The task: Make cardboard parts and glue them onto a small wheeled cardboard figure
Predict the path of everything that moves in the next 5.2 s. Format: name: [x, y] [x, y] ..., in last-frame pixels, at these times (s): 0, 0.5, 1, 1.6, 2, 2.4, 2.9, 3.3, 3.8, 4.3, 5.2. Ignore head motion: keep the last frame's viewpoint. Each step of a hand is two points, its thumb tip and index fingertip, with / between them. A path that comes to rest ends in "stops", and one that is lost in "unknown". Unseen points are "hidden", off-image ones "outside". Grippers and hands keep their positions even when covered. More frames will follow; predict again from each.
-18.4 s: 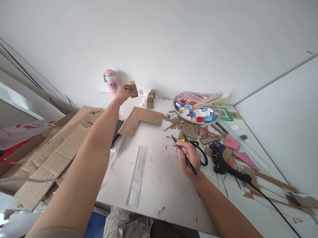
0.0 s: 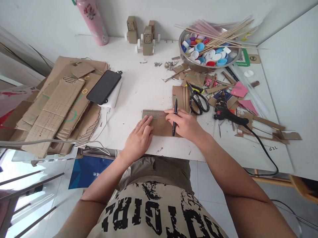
black marker pen: [175, 117] [189, 118] [188, 117] [188, 118] [188, 117] [188, 117] [194, 101] [192, 102] stops
left hand: [147, 132]/[152, 130] [147, 132]/[154, 127] [160, 133]/[159, 116] stops
right hand: [171, 117]/[162, 123] [181, 118]/[173, 122] [181, 118]/[172, 123] [181, 117]/[173, 122] [182, 117]/[175, 123] [181, 117]/[175, 122] [181, 97]/[176, 105] [171, 97]/[178, 107] stops

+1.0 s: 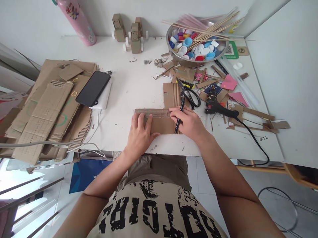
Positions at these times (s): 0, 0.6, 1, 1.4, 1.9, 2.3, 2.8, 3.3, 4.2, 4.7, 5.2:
black marker pen: [180, 114] [180, 114] [180, 114] [180, 113] [184, 97] [182, 98] stops
right hand: [174, 114]/[166, 120] [174, 114]/[166, 119] [174, 114]/[168, 120] [174, 114]/[168, 119] [170, 94]/[168, 102] [162, 94]/[170, 104] [161, 95]/[170, 105] [159, 96]/[169, 106] [161, 96]/[169, 105] [160, 98]/[169, 106] [162, 99]/[169, 105]

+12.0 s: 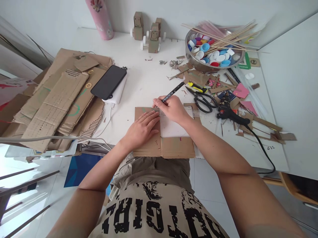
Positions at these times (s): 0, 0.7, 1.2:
black marker pen: [170, 95] [177, 95] [176, 96]
clear plastic ruler: [188, 110] [169, 112] [170, 112]
right hand: [148, 98]/[152, 110] [155, 92]/[159, 103] [159, 93]/[157, 104]

